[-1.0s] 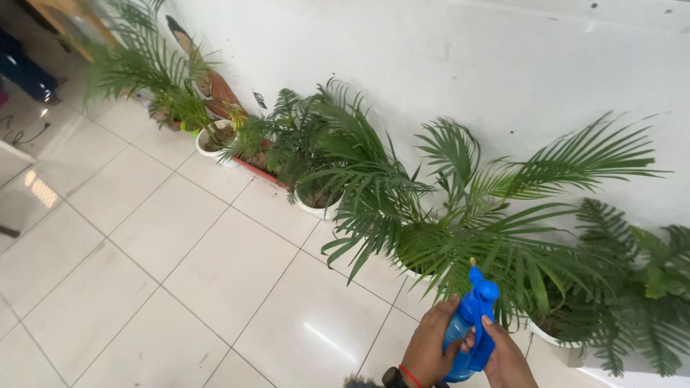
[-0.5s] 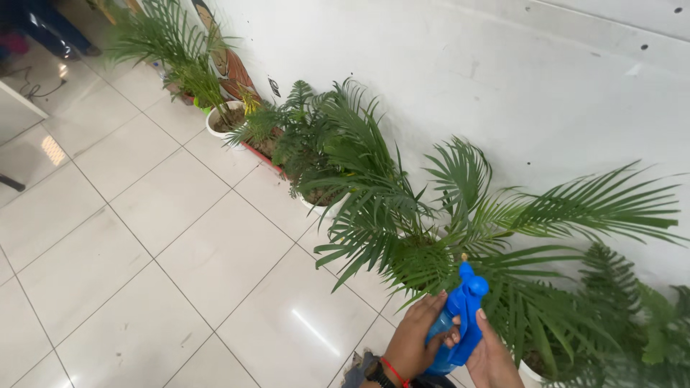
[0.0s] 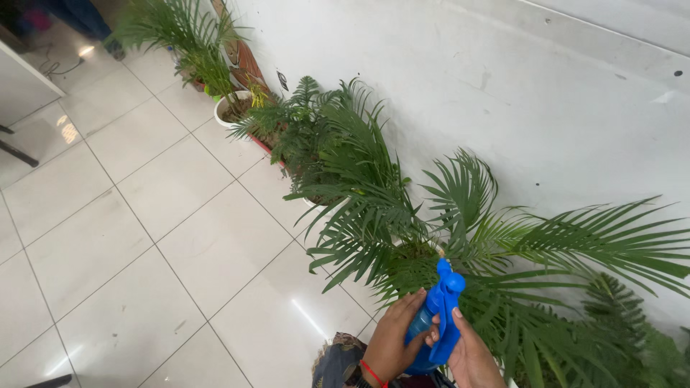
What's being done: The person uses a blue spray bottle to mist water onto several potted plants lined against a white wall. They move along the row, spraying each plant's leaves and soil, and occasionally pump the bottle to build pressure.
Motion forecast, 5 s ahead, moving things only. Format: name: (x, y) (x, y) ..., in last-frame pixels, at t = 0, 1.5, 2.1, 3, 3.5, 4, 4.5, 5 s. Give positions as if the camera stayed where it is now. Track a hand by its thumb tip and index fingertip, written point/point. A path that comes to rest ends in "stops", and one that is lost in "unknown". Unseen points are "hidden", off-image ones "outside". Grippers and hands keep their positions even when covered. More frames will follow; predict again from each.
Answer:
blue spray bottle: (436, 318) (348, 316) (294, 352) (224, 207) (213, 201) (250, 202) (250, 172) (221, 122)
left hand: (425, 338)/(424, 293) (326, 318)/(358, 291) (266, 353)/(307, 326) (211, 207)/(242, 190) (207, 203)/(238, 186) (230, 217)/(262, 183) (241, 189)/(256, 152) (223, 152)/(241, 115)
right hand: (459, 314)/(437, 322) (356, 330)/(340, 328) (298, 371)/(286, 360) (226, 218)/(218, 215) (216, 205)/(210, 203) (252, 203)/(243, 203) (228, 181)/(250, 189) (211, 113)/(229, 102)

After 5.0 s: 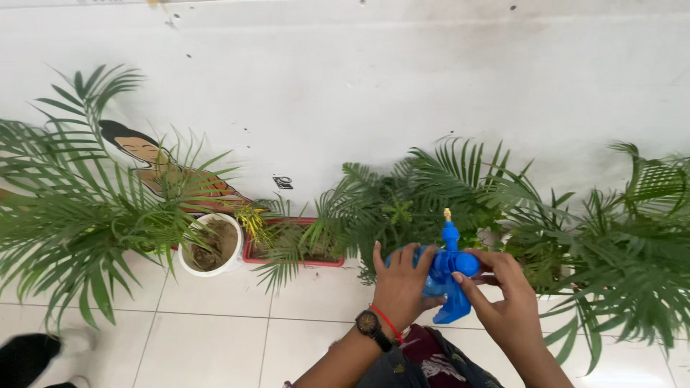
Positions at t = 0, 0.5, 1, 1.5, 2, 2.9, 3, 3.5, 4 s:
blue spray bottle: (440, 275) (368, 293) (339, 301) (347, 312) (382, 319) (448, 303) (460, 305) (500, 311) (477, 311)
left hand: (443, 303)/(433, 248) (381, 325)/(373, 268) (348, 331)/(342, 277) (353, 338)/(352, 286) (383, 341)/(384, 290) (450, 329)/(439, 276) (462, 331)/(450, 277) (495, 337)/(492, 285) (479, 331)/(467, 277)
right hand: (457, 278)/(470, 251) (410, 277)/(427, 244) (347, 300)/(354, 277) (353, 320)/(364, 297) (391, 327)/(405, 305) (462, 324)/(464, 314) (476, 327)/(481, 311) (522, 312)/(494, 331) (489, 303)/(473, 314)

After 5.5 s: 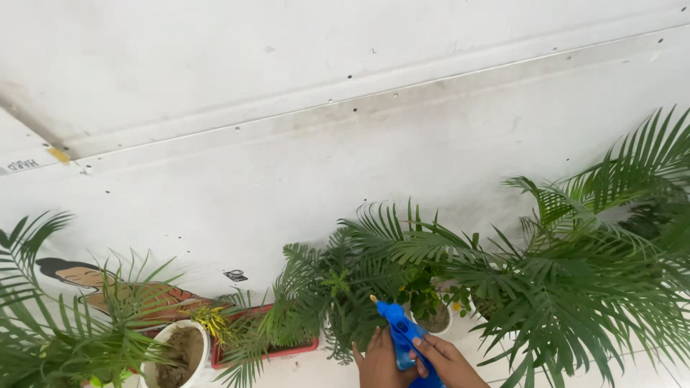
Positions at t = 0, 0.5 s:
blue spray bottle: (408, 344) (404, 328)
left hand: (421, 372)/(388, 324) (413, 347)/(384, 305)
right hand: (418, 340)/(413, 352) (415, 318)/(411, 337)

